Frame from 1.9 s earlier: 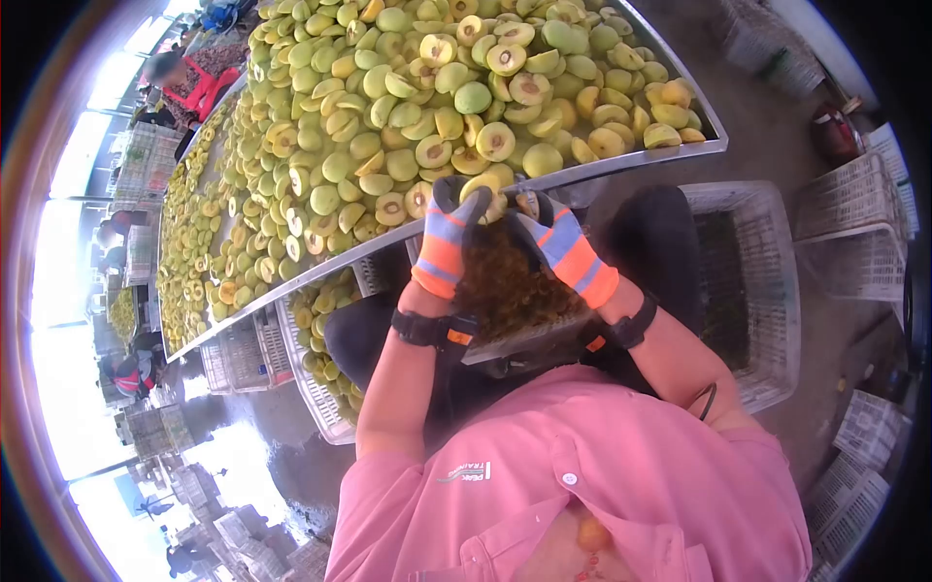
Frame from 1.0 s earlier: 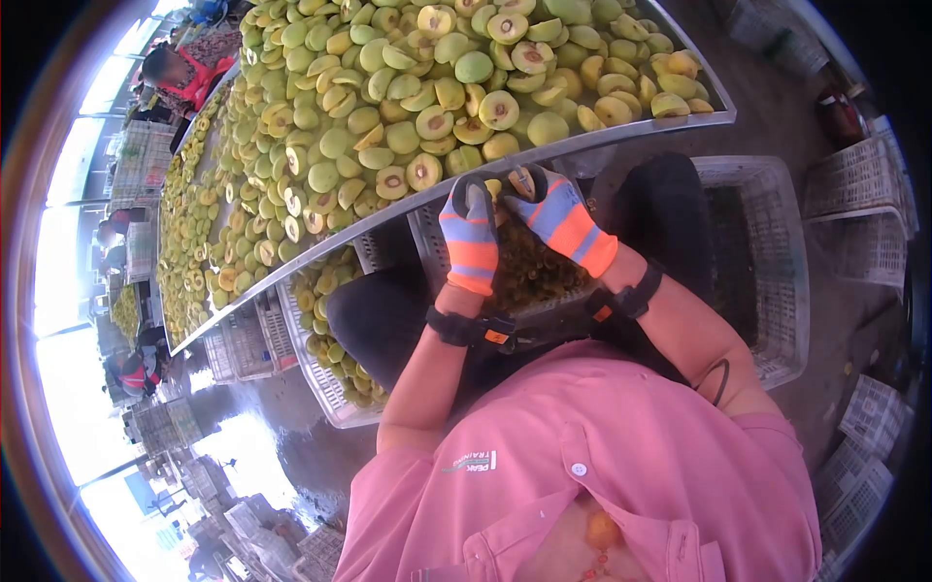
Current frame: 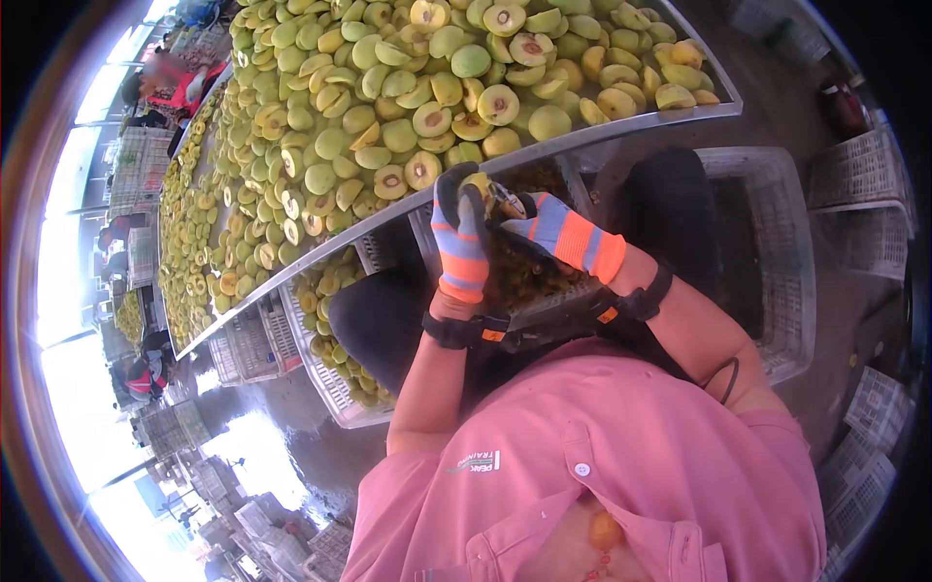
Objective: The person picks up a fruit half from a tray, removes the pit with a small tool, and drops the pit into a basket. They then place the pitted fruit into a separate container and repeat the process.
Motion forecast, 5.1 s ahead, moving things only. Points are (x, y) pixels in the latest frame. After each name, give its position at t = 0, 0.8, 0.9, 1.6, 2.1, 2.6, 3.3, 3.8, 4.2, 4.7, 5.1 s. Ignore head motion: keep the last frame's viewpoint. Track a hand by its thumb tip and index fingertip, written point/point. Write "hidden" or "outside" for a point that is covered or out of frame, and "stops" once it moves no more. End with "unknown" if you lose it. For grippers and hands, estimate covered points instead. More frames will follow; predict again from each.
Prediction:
small wooden-handled pitting tool: (507, 201) (516, 221) (516, 221) (522, 238) (517, 286) (505, 281) (500, 240) (526, 198) (527, 212) (458, 235) (497, 239)
green fruit half: (478, 192) (485, 214) (486, 211) (494, 221) (486, 271) (491, 271) (465, 262) (303, 366) hidden hidden hidden
left hand: (474, 191)/(471, 170) (499, 213)/(488, 188) (501, 215)/(491, 188) (510, 222)/(510, 201) (502, 269)/(509, 260) (484, 256)/(490, 253) (470, 255)/(463, 237) (283, 370)/(291, 360) (359, 379)/(351, 383) (384, 258)/(375, 229) (478, 232)/(467, 209)
right hand: (498, 226)/(504, 231) (497, 244)/(505, 242) (497, 241)/(506, 241) (515, 267)/(518, 275) (515, 315)/(514, 317) (511, 307)/(509, 317) (499, 261)/(499, 273) (510, 194)/(516, 205) (515, 212)/(521, 218) (460, 243)/(455, 260) (483, 262)/(486, 262)

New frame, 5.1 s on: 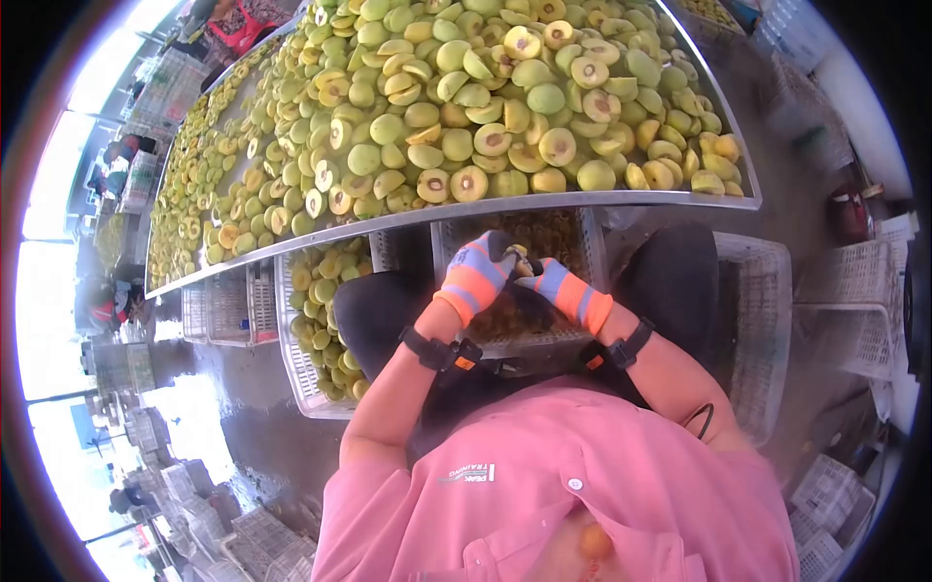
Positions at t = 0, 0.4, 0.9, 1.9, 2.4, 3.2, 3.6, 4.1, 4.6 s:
small wooden-handled pitting tool: (527, 268) (554, 239) (561, 234) (555, 242) (527, 265) (526, 254) (528, 263) (530, 270) (554, 333)
green fruit half: (467, 183) hidden hidden (516, 249) (501, 255) (504, 246) (505, 249) (513, 247) (526, 313)
left hand: (512, 256)/(507, 233) (477, 184)/(448, 165) (483, 180)/(453, 161) (516, 243)/(519, 228) (509, 251)/(502, 235) (497, 227)/(502, 221) (513, 239)/(512, 225) (523, 238)/(528, 232) (544, 308)/(555, 285)
right hand: (511, 285)/(510, 285) (537, 263)/(522, 257) (542, 256)/(539, 248) (533, 273)/(527, 261) (515, 283)/(519, 291) (517, 276)/(520, 266) (517, 282)/(520, 271) (523, 292)/(521, 290) (557, 361)/(540, 364)

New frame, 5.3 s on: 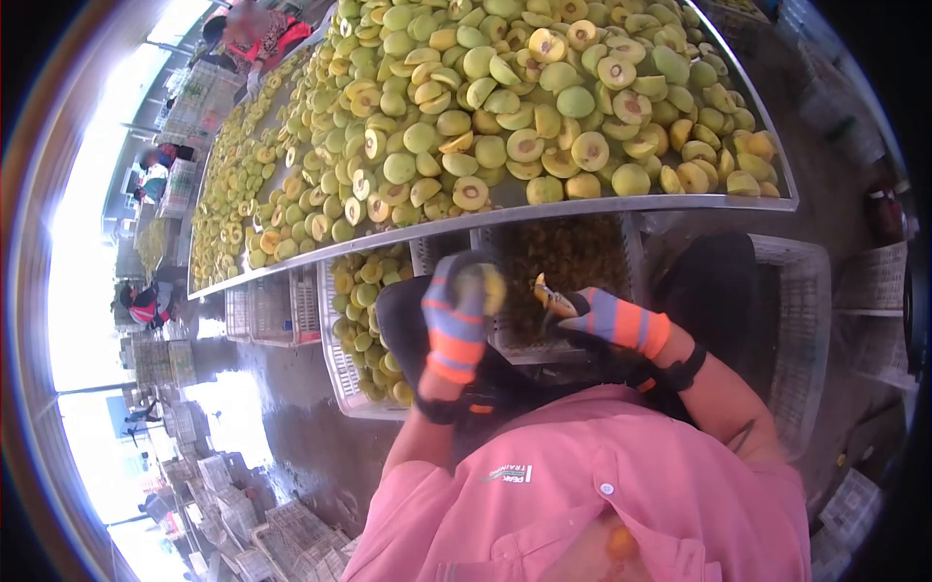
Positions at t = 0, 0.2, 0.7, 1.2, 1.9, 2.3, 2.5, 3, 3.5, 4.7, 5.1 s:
small wooden-handled pitting tool: (558, 303) (556, 294) (550, 290) (563, 249) (567, 263) (553, 273) (570, 263) (565, 269) (571, 283) hidden (579, 320)
green fruit half: (484, 288) (335, 301) hidden hidden hidden hidden hidden hidden hidden hidden hidden
green fruit half: (363, 182) (363, 182) (348, 170) (370, 187) (547, 267) (543, 270) (518, 256) (544, 260) (550, 267) hidden hidden
left hand: (473, 274)/(479, 261) (349, 296)/(327, 291) (367, 180)/(347, 163) (388, 183)/(374, 172) (536, 255)/(544, 245) (532, 243)/(543, 240) (487, 232)/(509, 229) (547, 251)/(547, 236) (546, 264)/(537, 259) (559, 269)/(548, 266) (571, 301)/(572, 285)
right hand: (559, 324)/(560, 323) (551, 321)/(556, 319) (550, 313)/(546, 300) (550, 272)/(541, 254) (560, 277)/(560, 259) (553, 286)/(549, 260) (551, 286)/(553, 276) (550, 288)/(553, 286) (553, 304)/(552, 289) (565, 321)/(561, 312) (577, 338)/(573, 332)

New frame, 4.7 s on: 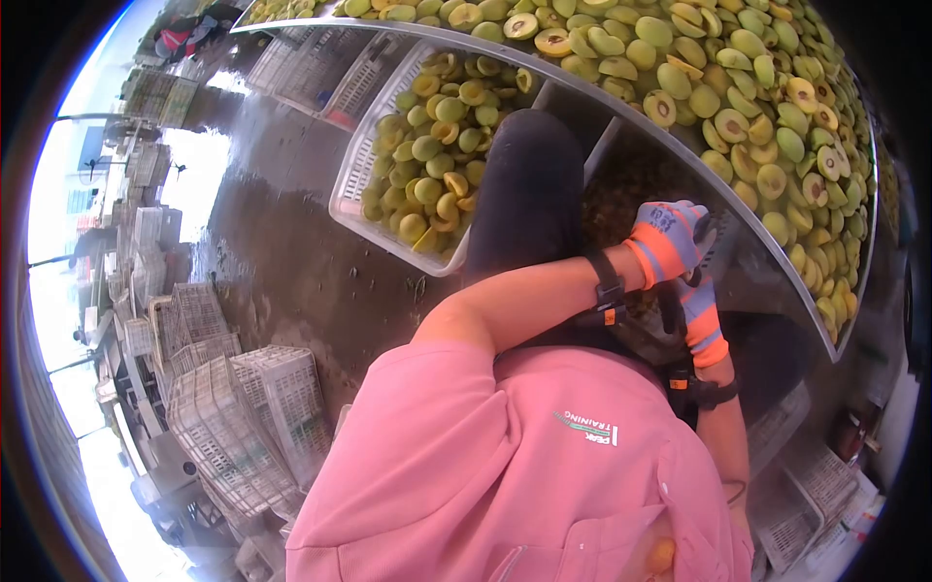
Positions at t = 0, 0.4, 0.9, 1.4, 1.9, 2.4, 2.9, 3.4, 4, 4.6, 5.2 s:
small wooden-handled pitting tool: hidden (695, 295) (715, 298) (665, 276) (655, 262) (715, 240) (773, 241) (710, 222) (706, 230) (718, 248) (703, 248)
yellow-green fruit half: (686, 68) (686, 68) (686, 68) (686, 68) (686, 68) (726, 83) (746, 209) (699, 202) (712, 211) (719, 223) (533, 107)
left hand: (708, 240)/(696, 228) (714, 276)/(716, 263) (733, 237)/(735, 252) (383, 141)/(388, 141) (612, 42)/(602, 36) (726, 105)/(734, 85) (745, 217)/(754, 196) (714, 169)/(717, 177) (727, 185)/(732, 197) (738, 205)/(737, 213) (541, 78)/(546, 71)
right hand: (663, 282)/(663, 271) (685, 308)/(678, 299) (716, 331)/(699, 323) (652, 285)/(660, 276) (645, 276)/(653, 269) (702, 249)/(694, 246) (762, 242)/(747, 260) (702, 238)/(710, 235) (695, 241)/(694, 237) (706, 266)/(694, 269) (686, 262)/(682, 264)

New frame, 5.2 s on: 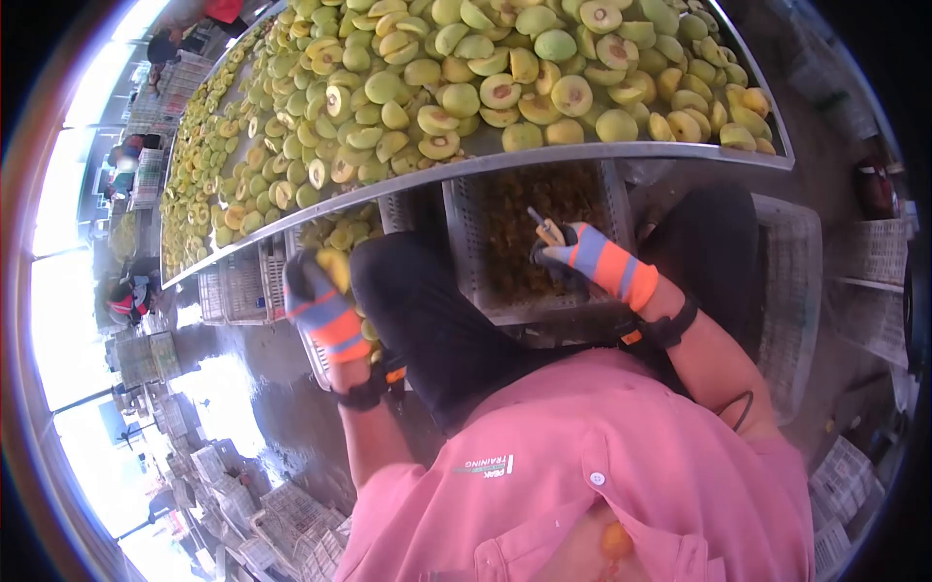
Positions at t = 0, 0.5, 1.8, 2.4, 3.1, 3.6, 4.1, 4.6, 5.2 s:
small wooden-handled pitting tool: (546, 228) (539, 242) (552, 191) (545, 209) (550, 234) (562, 239) (554, 230) (533, 248) (553, 214)
green fruit half: (437, 119) (437, 119) (526, 185) (525, 192) (527, 202) (553, 208) (382, 249) hidden hidden
left hand: (309, 260)/(312, 247) (408, 346)/(406, 341) (527, 162)/(534, 158) (499, 162)/(520, 166) (547, 191)/(548, 189) (549, 181)/(565, 193) (393, 234)/(381, 226) (345, 216)/(334, 207) (461, 154)/(431, 108)
right hand: (538, 256)/(541, 257) (537, 266)/(540, 260) (538, 200)/(533, 207) (532, 229)/(530, 228) (545, 266)/(544, 267) (561, 263)/(555, 280) (545, 252)/(553, 246) (533, 272)/(539, 258) (543, 232)/(538, 227)

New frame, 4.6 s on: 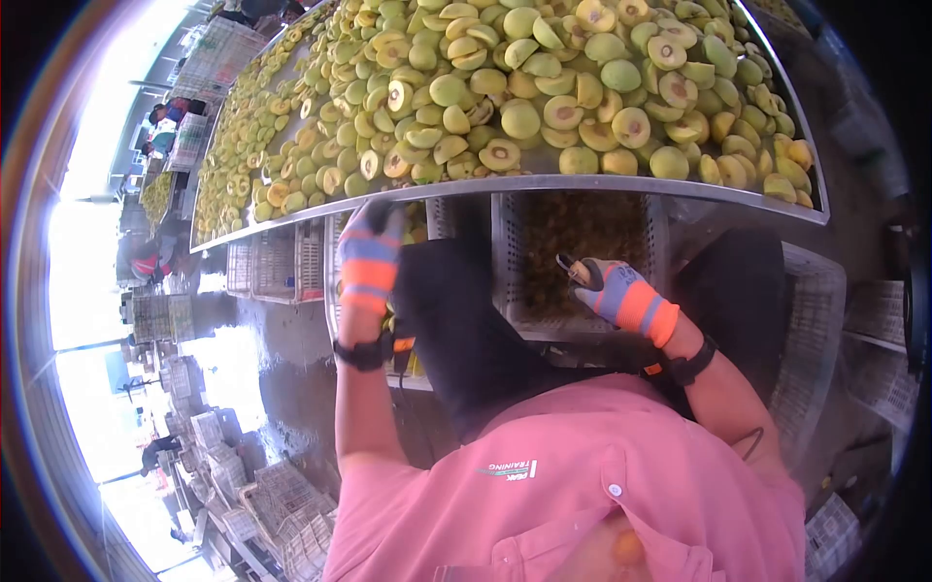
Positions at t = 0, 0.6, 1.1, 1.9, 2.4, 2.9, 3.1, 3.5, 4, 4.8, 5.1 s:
small wooden-handled pitting tool: (577, 271) (603, 241) (626, 212) (590, 239) (592, 243) (618, 216) (609, 218) (591, 236) (587, 244) (610, 261) (606, 268)
green fruit half: (499, 154) (509, 151) (588, 224) (575, 226) (576, 223) (589, 212) (572, 226) (562, 222) (576, 223) (594, 244) (589, 251)
left hand: (401, 212)/(390, 202) (522, 170)/(498, 120) (588, 206)/(589, 180) (568, 203)/(576, 203) (567, 203)/(579, 203) (601, 217)/(597, 185) (574, 206)/(581, 195) (541, 190)/(551, 186) (566, 201)/(579, 200) (594, 237)/(608, 223) (595, 247)/(606, 237)
right hand: (575, 294)/(581, 281) (591, 257)/(586, 251) (623, 218)/(611, 254) (580, 263)/(575, 260) (578, 266)/(576, 259) (598, 224)/(589, 230) (589, 234)/(583, 227) (580, 256)/(582, 242) (573, 264)/(572, 260) (606, 285)/(618, 297) (604, 299)/(614, 306)

